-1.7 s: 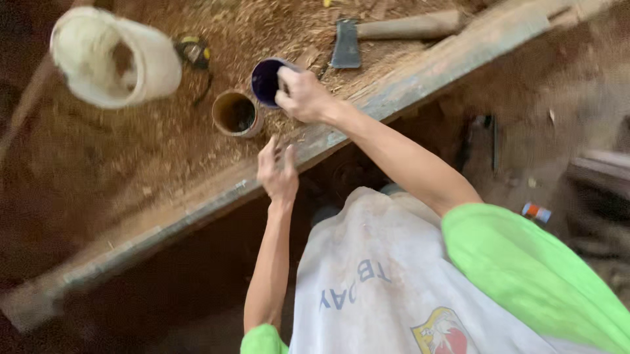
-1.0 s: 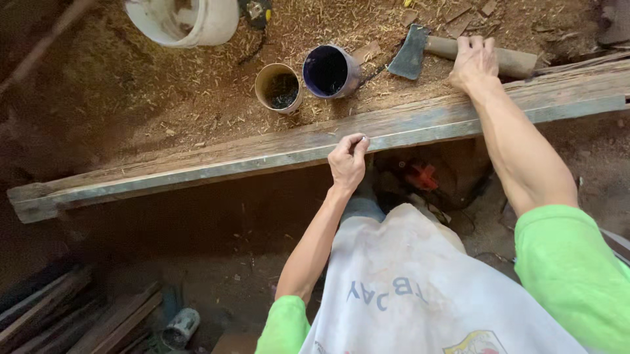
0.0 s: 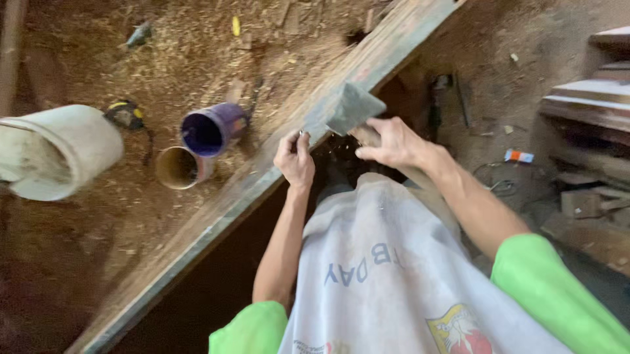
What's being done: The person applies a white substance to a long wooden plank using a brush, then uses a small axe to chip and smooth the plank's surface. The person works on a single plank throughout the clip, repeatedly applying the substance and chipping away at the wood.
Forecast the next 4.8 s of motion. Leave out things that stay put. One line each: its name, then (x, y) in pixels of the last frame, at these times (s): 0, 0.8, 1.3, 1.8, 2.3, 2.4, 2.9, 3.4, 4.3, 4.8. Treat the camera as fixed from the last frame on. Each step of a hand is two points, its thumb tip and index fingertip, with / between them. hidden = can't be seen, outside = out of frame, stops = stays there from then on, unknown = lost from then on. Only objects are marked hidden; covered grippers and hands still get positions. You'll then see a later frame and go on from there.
small axe with wooden handle: (379, 141) (492, 108) (480, 91) (485, 40) (472, 35) (474, 31) (477, 27) (501, 107) (468, 79) (462, 50)
long wooden plank with grey edge: (261, 182) (261, 182) (261, 182) (261, 182) (261, 182) (261, 182) (261, 182) (248, 173) (257, 173) (253, 182)
small metal nail: (300, 135) (416, 18) (414, 21) (416, 21) (414, 24) (414, 22) (416, 21) hidden hidden hidden
left hand: (304, 133)/(301, 131) (418, 20)/(415, 15) (416, 25)/(413, 18) (415, 24)/(415, 16) (413, 28)/(415, 18) (414, 27)/(415, 17) (417, 28)/(417, 19) (381, 71)/(370, 55) (378, 75)/(368, 61) (379, 76)/(373, 58)
right hand: (360, 153)/(368, 121) (463, 123)/(470, 115) (452, 106)/(462, 103) (460, 51)/(469, 28) (446, 44)/(456, 21) (446, 43)/(456, 16) (449, 41)/(458, 12) (475, 107)/(480, 86) (448, 80)/(454, 57) (439, 51)/(446, 34)

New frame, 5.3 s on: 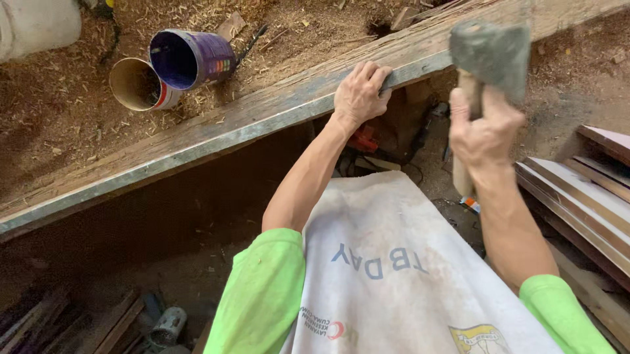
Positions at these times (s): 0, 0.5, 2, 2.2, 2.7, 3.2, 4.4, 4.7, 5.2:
small axe with wooden handle: (475, 103) (459, 98) (315, 187) (332, 195) (354, 218) (349, 226) (258, 164) (261, 170) (276, 178)
long wooden plank with grey edge: (226, 140) (230, 139) (231, 137) (231, 137) (231, 137) (231, 137) (231, 137) (231, 137) (200, 132)
small metal nail: hidden hidden hidden hidden hidden (237, 110) (240, 122) (236, 130) hidden
left hand: (387, 88)/(387, 67) (385, 88)/(386, 68) (243, 67)/(235, 65) (214, 61)/(205, 62) (183, 68)/(179, 59) (240, 114)/(239, 105) (241, 128)/(239, 121) (240, 131)/(236, 120) (215, 136)/(207, 119)
right hand: (451, 88)/(465, 77) (445, 93)/(457, 75) (295, 194)/(307, 165) (311, 199)/(324, 170) (337, 219)/(350, 197) (330, 223)/(343, 211) (245, 164)/(252, 144) (248, 168)/(257, 144) (261, 176)/(273, 150)

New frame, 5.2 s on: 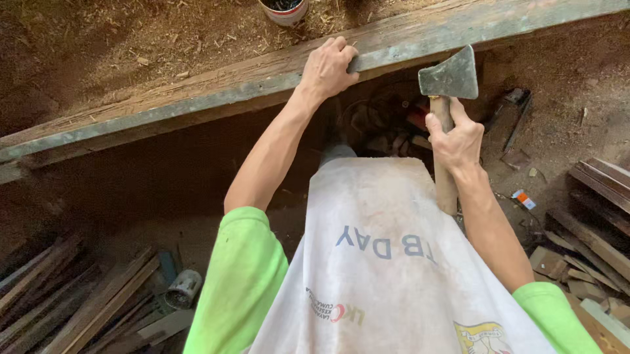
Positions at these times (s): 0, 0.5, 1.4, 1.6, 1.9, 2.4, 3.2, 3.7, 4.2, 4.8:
small axe with wooden handle: (444, 120) (421, 100) (424, 91) (416, 88) (408, 89) (398, 110) (396, 120) (377, 121) (343, 136) (251, 92)
long wooden plank with grey edge: (330, 71) (330, 71) (339, 61) (335, 63) (338, 63) (289, 30) stops
small metal nail: hidden hidden hidden hidden hidden hidden hidden (224, 61) (222, 42) (230, 46)
left hand: (355, 75)/(352, 54) (354, 75)/(353, 56) (350, 70)/(353, 54) (351, 72)/(353, 56) (347, 70)/(349, 54) outside unknown
right hand: (430, 115)/(446, 91) (409, 95)/(420, 79) (406, 84)/(415, 70) (404, 87)/(414, 75) (394, 83)/(406, 67) (386, 100)/(403, 76) (383, 110)/(398, 96) (360, 117)/(369, 96) (328, 136)/(342, 112) (237, 91)/(243, 69)

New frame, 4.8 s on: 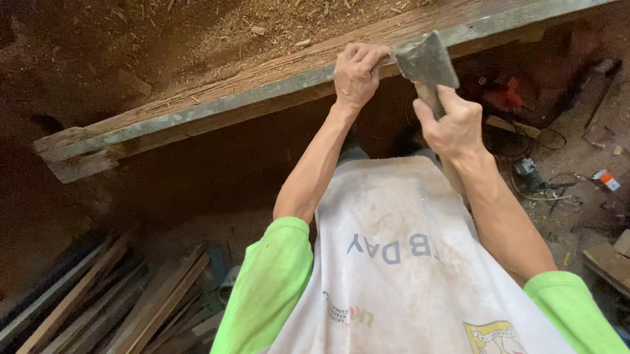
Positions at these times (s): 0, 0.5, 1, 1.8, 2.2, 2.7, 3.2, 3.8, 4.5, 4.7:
small axe with wooden handle: (434, 103) (423, 91) (448, 91) (434, 86) (436, 77) (431, 82) (446, 87) (498, 102) (533, 88) (542, 86)
long wooden plank with grey edge: (458, 35) (458, 35) (471, 26) (472, 30) (471, 28) (474, 23) (458, 33) (458, 39) stops
left hand: (382, 59)/(386, 50) (381, 58)/(384, 50) (354, 71)/(349, 49) (355, 71)/(348, 53) (351, 69)/(351, 50) (353, 70)/(353, 51) (360, 78)/(355, 41) outside outside outside
right hand: (417, 102)/(428, 79) (406, 87)/(416, 66) (432, 89)/(444, 63) (420, 83)/(429, 57) (421, 76)/(430, 54) (417, 74)/(423, 58) (434, 84)/(445, 64) (485, 100)/(498, 79) (516, 85)/(532, 61) (517, 88)/(520, 68)

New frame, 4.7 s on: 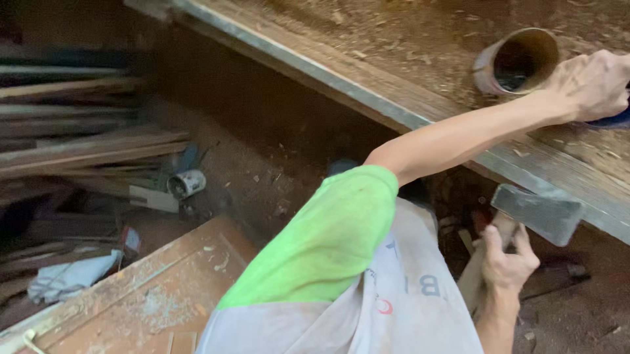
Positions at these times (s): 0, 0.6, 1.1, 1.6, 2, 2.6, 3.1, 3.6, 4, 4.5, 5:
small axe with wooden handle: (507, 241) (405, 212) (359, 194) (338, 147) (338, 131) (345, 159) (333, 144) (330, 131) (328, 124) (336, 131) (346, 173)
long wooden plank with grey edge: (482, 159) (482, 159) (482, 159) (482, 159) (482, 159) (478, 151) (479, 150) (479, 150) (490, 143) (496, 144) (490, 119)
left hand: (628, 83)/outside (352, 90)/(357, 85) (344, 98)/(350, 90) (344, 96)/(349, 90) (343, 96)/(348, 91) (318, 92)/(327, 69) (308, 82)/(312, 69) (309, 79)/(312, 68) (306, 78)/(309, 66) (313, 67)/(321, 56) (344, 46)/(349, 42)
right hand: (490, 228)/(504, 217) (395, 203)/(411, 192) (347, 186)/(373, 178) (329, 138)/(345, 128) (329, 126)/(346, 114) (335, 145)/(355, 133) (324, 137)/(342, 126) (322, 117)/(337, 108) (321, 115)/(338, 104) (328, 119)/(351, 104) (337, 158)/(356, 147)

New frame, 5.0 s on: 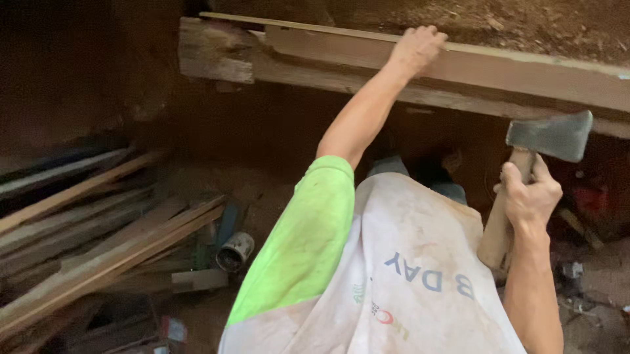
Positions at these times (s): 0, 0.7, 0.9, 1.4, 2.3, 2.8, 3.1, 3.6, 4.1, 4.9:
small axe with wooden handle: (521, 177) (513, 134) (515, 136) (510, 124) (487, 117) (551, 157) (549, 168) (561, 168) (567, 172) outside
long wooden plank with grey edge: (581, 81) (603, 101) (600, 99) (609, 90) (620, 92) outside outside outside outside outside
left hand: (434, 45)/(437, 39) (429, 90)/(432, 63) (427, 78)/(433, 65) (424, 77)/(433, 67) (420, 77)/(435, 61) (440, 72)/(438, 43) (442, 81)/(447, 64) (450, 81)/(459, 71) (490, 94)/(504, 83) outside
right hand: (508, 163)/(520, 147) (500, 128)/(519, 113) (499, 120)/(515, 114) (492, 112)/(504, 107) (477, 111)/(492, 97) (538, 147)/(563, 133) (541, 157)/(559, 142) (549, 158)/(570, 142) (559, 161)/(576, 147) outside

